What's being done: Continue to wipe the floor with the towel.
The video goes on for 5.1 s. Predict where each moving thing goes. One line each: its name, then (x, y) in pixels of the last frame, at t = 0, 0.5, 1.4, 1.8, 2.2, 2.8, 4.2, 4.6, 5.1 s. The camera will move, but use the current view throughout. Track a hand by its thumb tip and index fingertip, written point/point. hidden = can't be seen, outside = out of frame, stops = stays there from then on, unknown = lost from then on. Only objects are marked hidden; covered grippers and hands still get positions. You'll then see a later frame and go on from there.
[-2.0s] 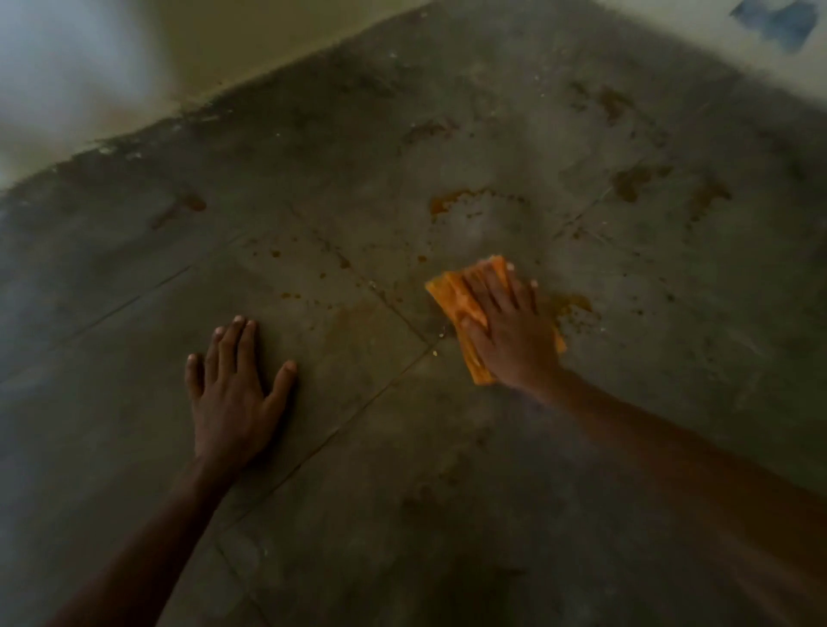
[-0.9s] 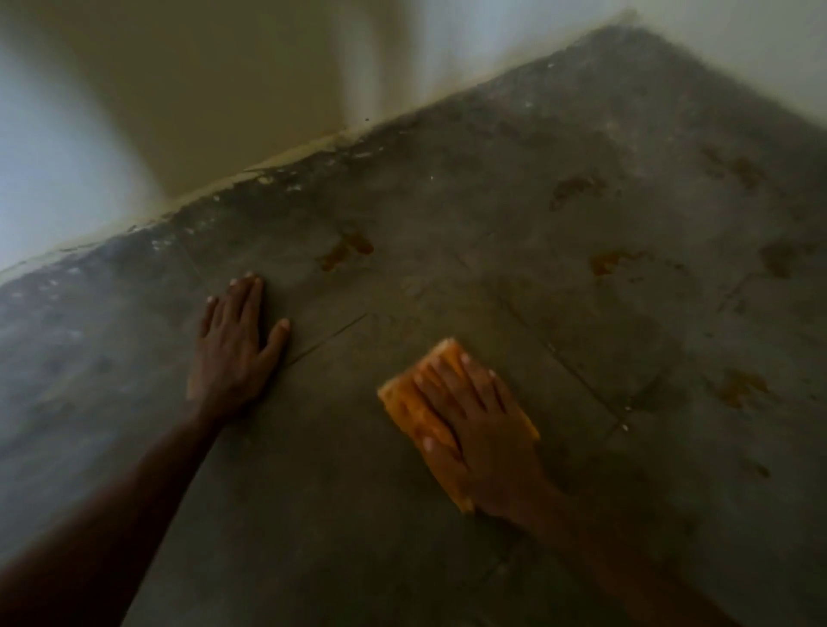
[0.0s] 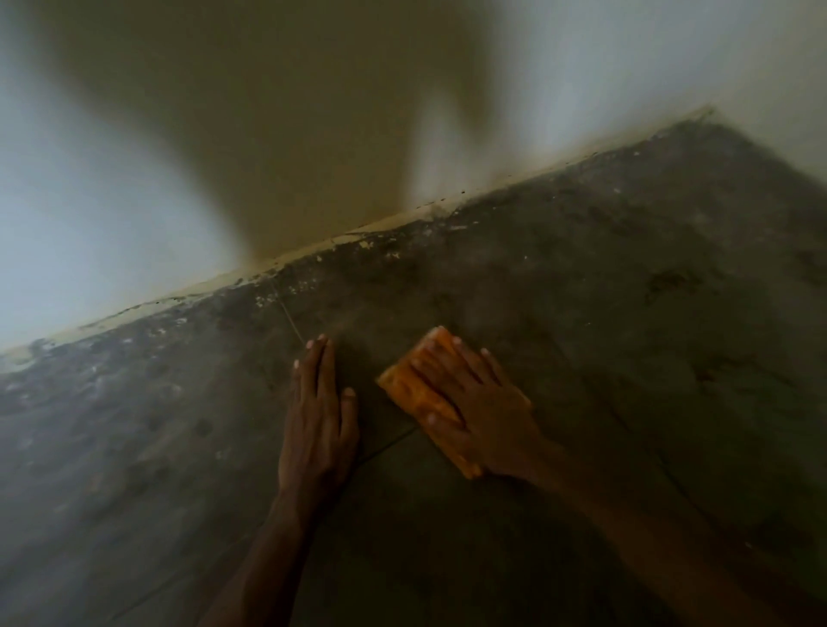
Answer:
orange towel: (448, 399) (530, 467) outside outside outside outside (656, 320) (650, 314) (749, 350)
left hand: (350, 389)/(327, 341) (362, 390)/(344, 346) (741, 473)/(696, 413) (735, 479)/(696, 426) (735, 475)/(704, 423) (720, 477)/(697, 407) (549, 351)/(511, 308) (579, 325)/(534, 293) (621, 311)/(582, 271)
right hand: (431, 414)/(421, 357) (512, 474)/(511, 410) outside outside outside (785, 569)/outside (643, 317)/(658, 283) (642, 309)/(649, 278) (740, 336)/(762, 318)

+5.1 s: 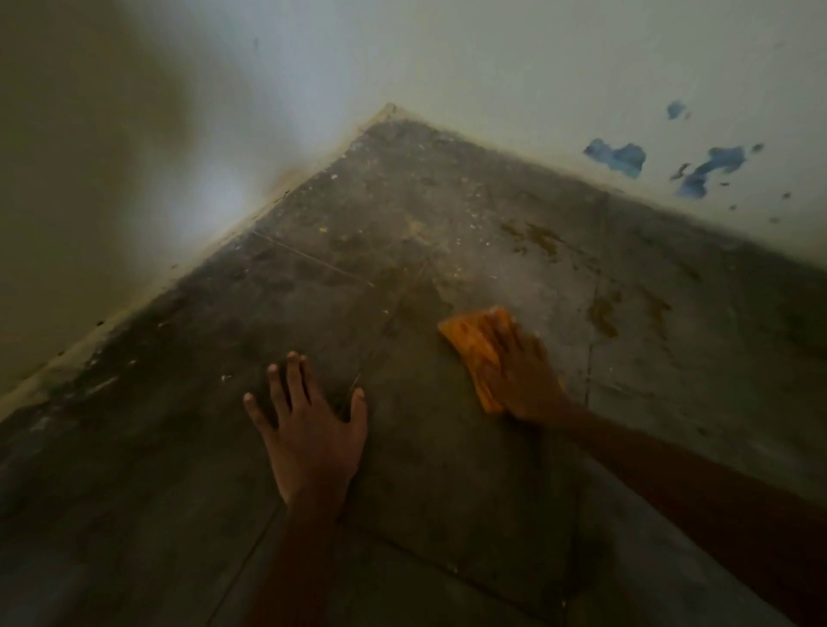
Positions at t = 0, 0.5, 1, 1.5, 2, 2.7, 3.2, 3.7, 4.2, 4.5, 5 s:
orange towel: (492, 358) (492, 330) (578, 386) (636, 443) (768, 514) (690, 405) outside outside outside outside outside
left hand: (356, 393)/(297, 361) (352, 393)/(300, 367) (537, 431)/(507, 371) (548, 456)/(507, 367) (616, 473)/(585, 379) (620, 486)/(592, 384) (735, 474)/(734, 412) (799, 528)/(783, 424) (802, 527)/(790, 421) (797, 524)/(788, 421) (822, 541)/(734, 412)
right hand: (477, 352)/(490, 317) (471, 321)/(480, 293) (565, 385)/(567, 347) (631, 447)/(615, 399) (763, 513)/(732, 470) (669, 400)/(671, 365) (811, 501)/(794, 452) outside outside outside outside

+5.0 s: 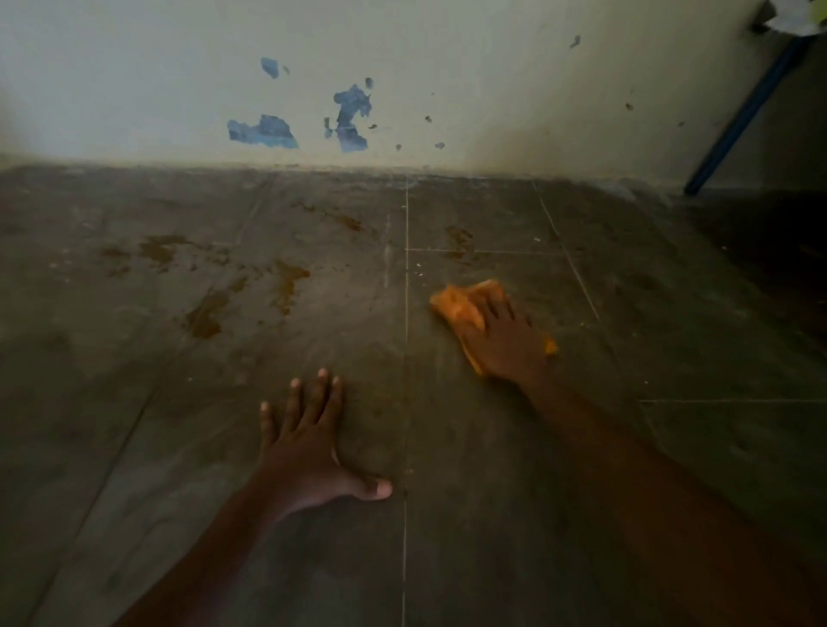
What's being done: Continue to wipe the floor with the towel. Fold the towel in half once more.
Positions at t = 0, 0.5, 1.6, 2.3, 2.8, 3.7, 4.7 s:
orange towel: (488, 327) (420, 323) (175, 399) (163, 337) (73, 411) (166, 477) hidden
left hand: (391, 493)/(333, 371) (341, 518)/(295, 392) (142, 499)/(96, 399) (146, 501)/(92, 402) (62, 555)/(5, 438) (93, 524)/(113, 549) unknown
right hand: (461, 319)/(472, 289) (393, 317)/(408, 288) (134, 424)/(143, 379) (115, 353)/(131, 313) (27, 434)/(45, 389) (179, 457)/(221, 423) unknown

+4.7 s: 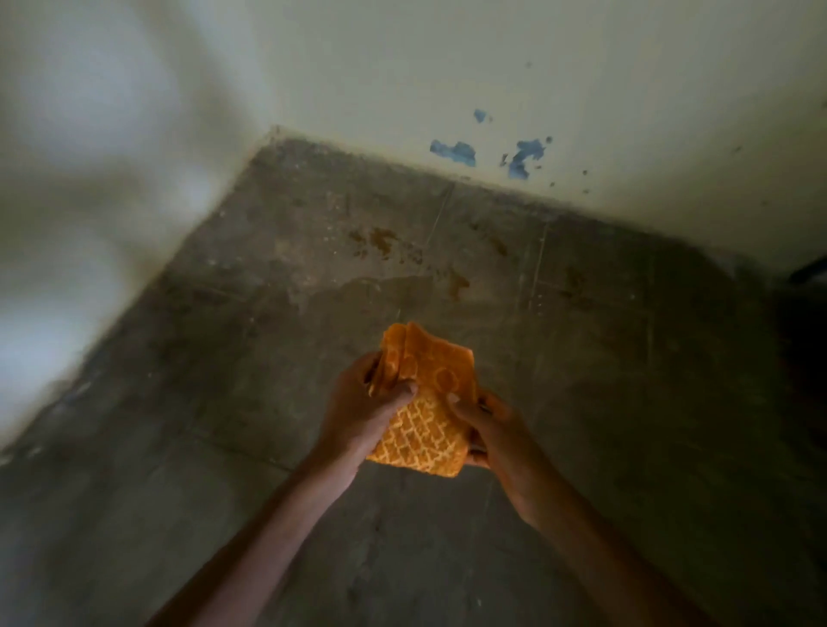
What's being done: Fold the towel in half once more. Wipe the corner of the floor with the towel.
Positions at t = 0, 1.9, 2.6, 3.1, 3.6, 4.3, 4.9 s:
orange towel: (424, 399) (596, 310) (622, 256) (634, 264) (629, 304) (582, 275) (625, 265)
left hand: (420, 387)/(409, 374) (556, 273)/(540, 268) (603, 253)/(598, 246) (622, 246)/(616, 245) (614, 289)/(600, 270) (554, 324)/(527, 290) (556, 324)/(526, 281)
right hand: (444, 400)/(444, 393) (610, 305)/(607, 290) (647, 232)/(630, 240) (646, 266)/(652, 257) (641, 303)/(636, 299) (550, 263)/(575, 256) (595, 260)/(609, 247)

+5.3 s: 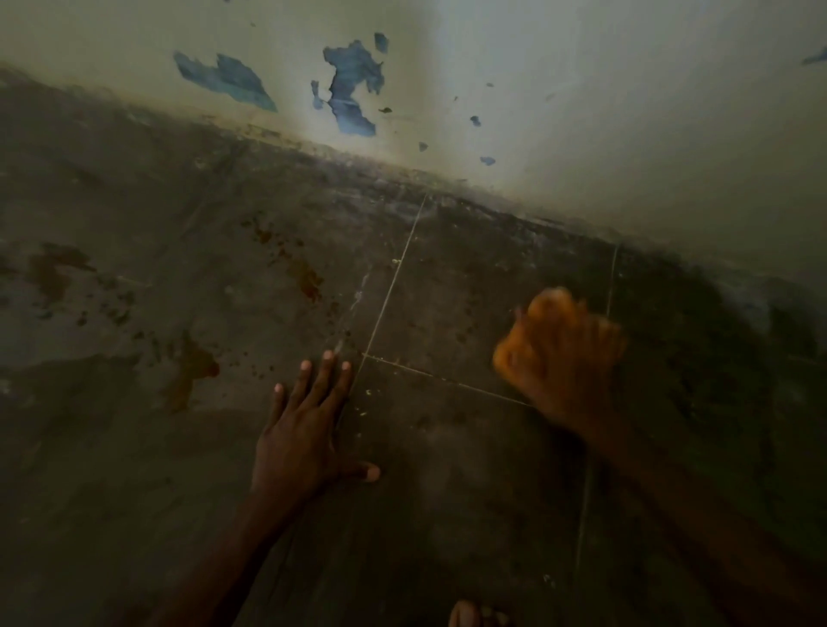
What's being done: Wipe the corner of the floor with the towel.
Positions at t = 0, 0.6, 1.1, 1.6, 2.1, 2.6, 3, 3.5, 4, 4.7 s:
orange towel: (556, 345) (498, 339) (439, 378) (339, 381) (229, 380) (213, 268) (326, 259) (234, 267) (153, 314) (43, 231)
left hand: (383, 472)/(341, 359) (381, 463)/(345, 360) (211, 432)/(202, 391) (147, 456)/(94, 409) (56, 428)/outside (70, 392)/outside (103, 338)/(6, 365) (54, 359)/outside outside outside
right hand: (510, 353)/(525, 313) (448, 351)/(466, 300) (393, 404)/(425, 330) (302, 423)/(318, 345) (189, 424)/(208, 337) (159, 291)/(189, 233) (280, 262)/(308, 213) (183, 271)/(217, 224) (130, 350)/(116, 293) outside/(16, 186)

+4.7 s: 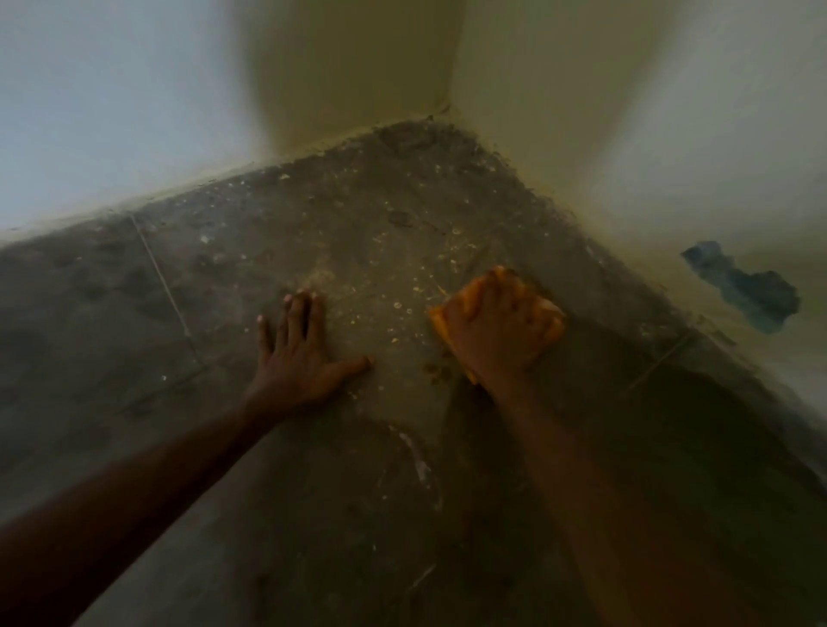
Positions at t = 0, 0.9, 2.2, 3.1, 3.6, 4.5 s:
orange towel: (496, 324) (378, 285) (427, 293) (398, 324) (321, 236) (228, 298)
left hand: (368, 355)/(313, 291) (259, 294)/(254, 255) (277, 301)/(263, 258) (272, 295)/(267, 260) (252, 290)/(249, 257) (142, 328)/(119, 276)
right hand: (453, 299)/(495, 274) (327, 273)/(359, 228) (396, 298)/(405, 257) (356, 340)/(371, 279) (283, 236)/(298, 196) (190, 306)/(194, 258)

